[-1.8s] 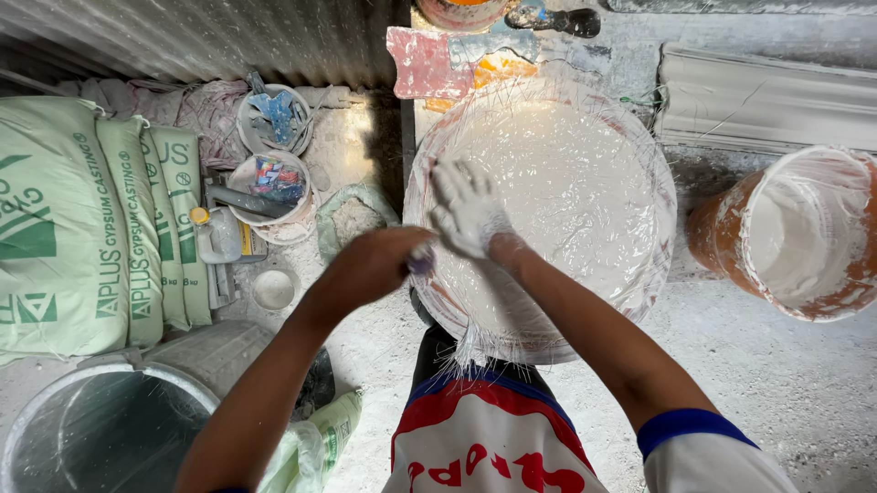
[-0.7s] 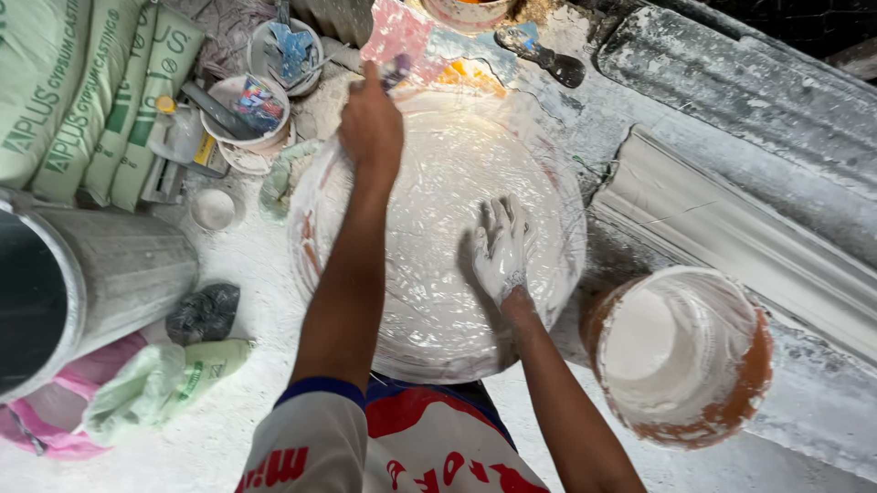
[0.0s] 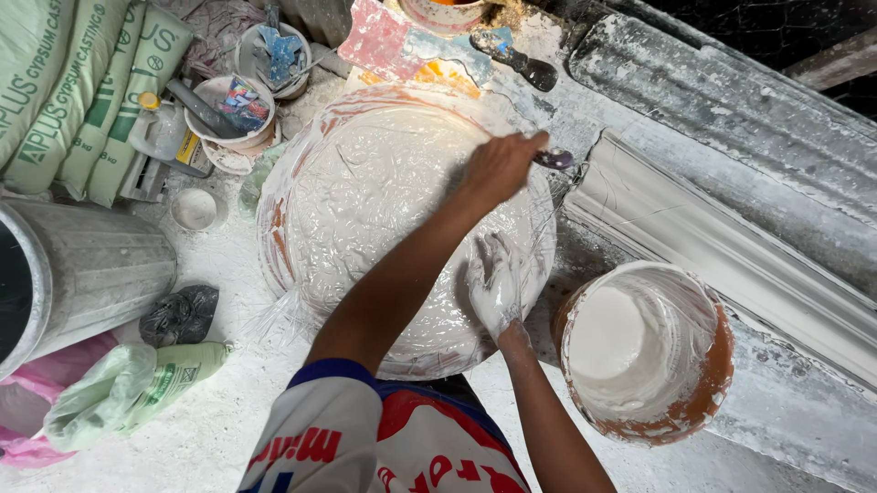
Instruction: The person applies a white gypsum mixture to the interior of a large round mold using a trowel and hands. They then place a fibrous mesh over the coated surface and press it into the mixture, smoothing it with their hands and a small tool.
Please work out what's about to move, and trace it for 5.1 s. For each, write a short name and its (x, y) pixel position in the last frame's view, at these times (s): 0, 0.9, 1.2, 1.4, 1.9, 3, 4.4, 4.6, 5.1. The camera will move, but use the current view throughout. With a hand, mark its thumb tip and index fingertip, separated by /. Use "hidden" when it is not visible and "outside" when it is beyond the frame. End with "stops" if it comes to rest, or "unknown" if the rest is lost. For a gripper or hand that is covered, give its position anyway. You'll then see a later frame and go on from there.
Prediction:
purple-handled putty knife: (554, 160) (571, 227) (562, 208) (559, 239) (416, 206) (393, 206) (494, 367) (438, 392) (484, 384)
left hand: (512, 156)/(532, 146) (542, 213)/(575, 203) (538, 212)/(569, 201) (539, 237)/(574, 226) (428, 216)/(436, 194) (404, 221)/(420, 200) (483, 359)/(513, 369) (431, 402)/(427, 399) (477, 388)/(483, 385)
right hand: (474, 263)/(486, 237) (491, 280)/(498, 253) (495, 290)/(503, 265) (499, 295)/(508, 272) (521, 233)/(566, 211) (475, 239)/(526, 232) (464, 408)/(491, 389) (468, 394)/(494, 372) (502, 380)/(508, 356)

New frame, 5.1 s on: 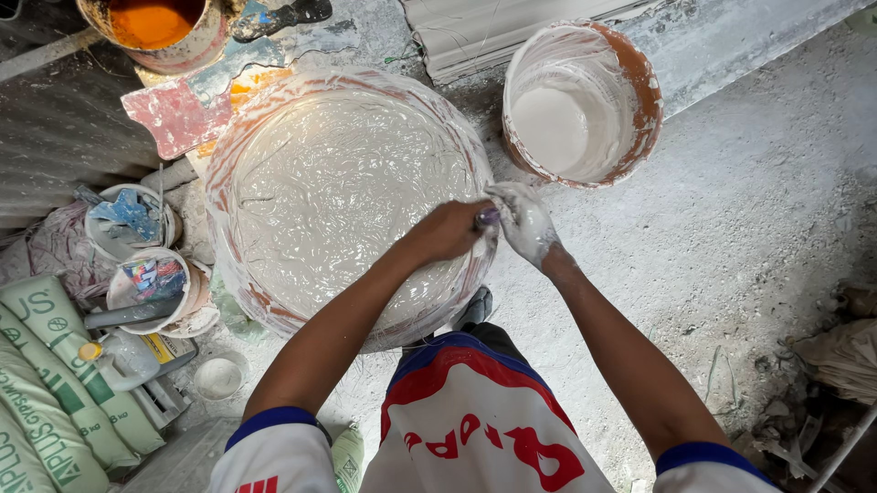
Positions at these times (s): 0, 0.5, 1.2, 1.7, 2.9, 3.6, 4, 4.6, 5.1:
purple-handled putty knife: (488, 218) (463, 179) (498, 169) (404, 164) (401, 315) (402, 340) (357, 358) (331, 391) (337, 492)
left hand: (486, 224)/(490, 221) (464, 196)/(471, 175) (486, 193)/(501, 160) (418, 175)/(413, 155) (416, 313)/(412, 305) (428, 335)/(423, 337) (384, 357)/(375, 355) (355, 392)/(343, 385) (353, 479)/(331, 475)
right hand: (500, 207)/(488, 189) (523, 247)/(522, 238) (503, 266)/(506, 246) (446, 214)/(473, 177) (487, 279)/(463, 251) (489, 293)/(450, 264) (477, 336)/(428, 304) (472, 348)/(411, 304) (418, 373)/(355, 327)

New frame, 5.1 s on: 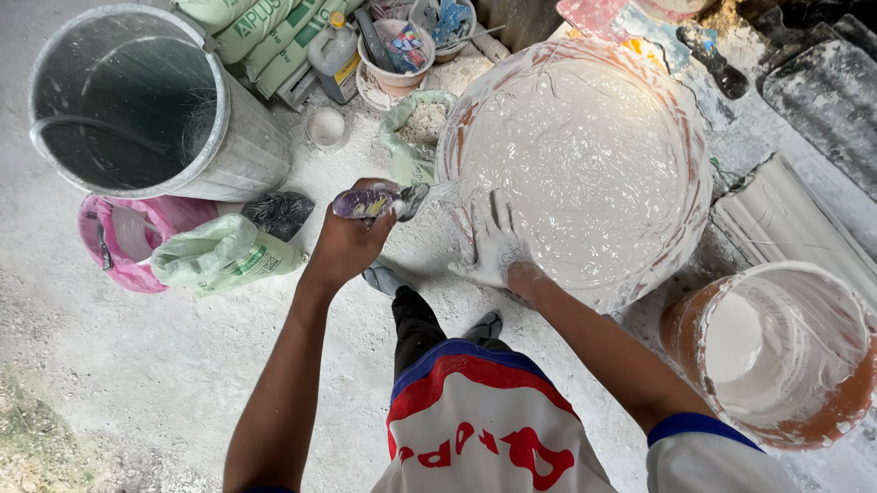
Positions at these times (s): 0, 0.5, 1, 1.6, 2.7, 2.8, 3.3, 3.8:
purple-handled putty knife: (380, 203) (370, 223) (359, 245) (362, 263) (363, 61) (372, 51) (396, 45) (416, 56)
left hand: (393, 214)/(394, 192) (385, 233)/(383, 212) (374, 252)/(372, 231) (379, 267)/(369, 250) (383, 64)/(375, 51) (391, 54)/(383, 41) (415, 49)/(408, 37) (435, 67)/(430, 50)
right hand: (452, 271)/(481, 200) (446, 205)/(465, 157) (476, 190)/(484, 149) (503, 170)/(500, 146) (520, 66)/(558, 44) (526, 59)/(570, 42) (600, 68)/(651, 69) (631, 78)/(682, 84)

